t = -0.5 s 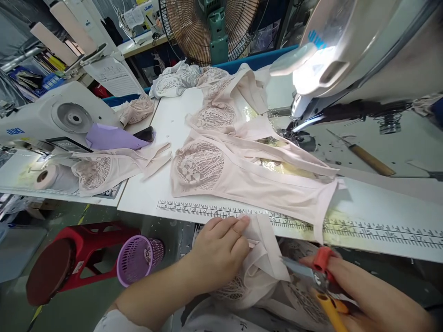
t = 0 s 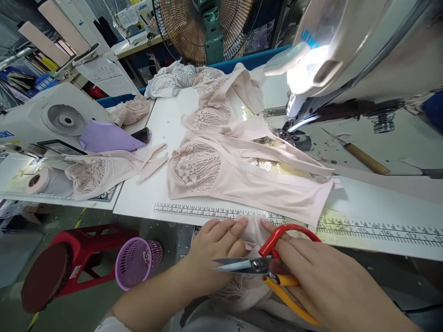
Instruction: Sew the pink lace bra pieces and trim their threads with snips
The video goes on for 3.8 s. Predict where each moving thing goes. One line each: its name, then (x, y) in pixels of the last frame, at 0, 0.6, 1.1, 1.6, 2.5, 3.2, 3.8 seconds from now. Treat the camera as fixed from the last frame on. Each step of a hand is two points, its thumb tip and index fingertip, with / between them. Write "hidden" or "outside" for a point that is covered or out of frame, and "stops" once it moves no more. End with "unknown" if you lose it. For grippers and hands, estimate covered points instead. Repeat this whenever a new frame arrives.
pink lace bra piece: (251, 278) (250, 274) (250, 275) (252, 273) (251, 262) (251, 258) (248, 274)
right hand: (288, 259)/(285, 272) (287, 258)/(282, 263) (283, 260)/(276, 260) (288, 254)/(277, 253) (285, 256)/(280, 261) (287, 258)/(276, 257) (285, 256)/(284, 264)

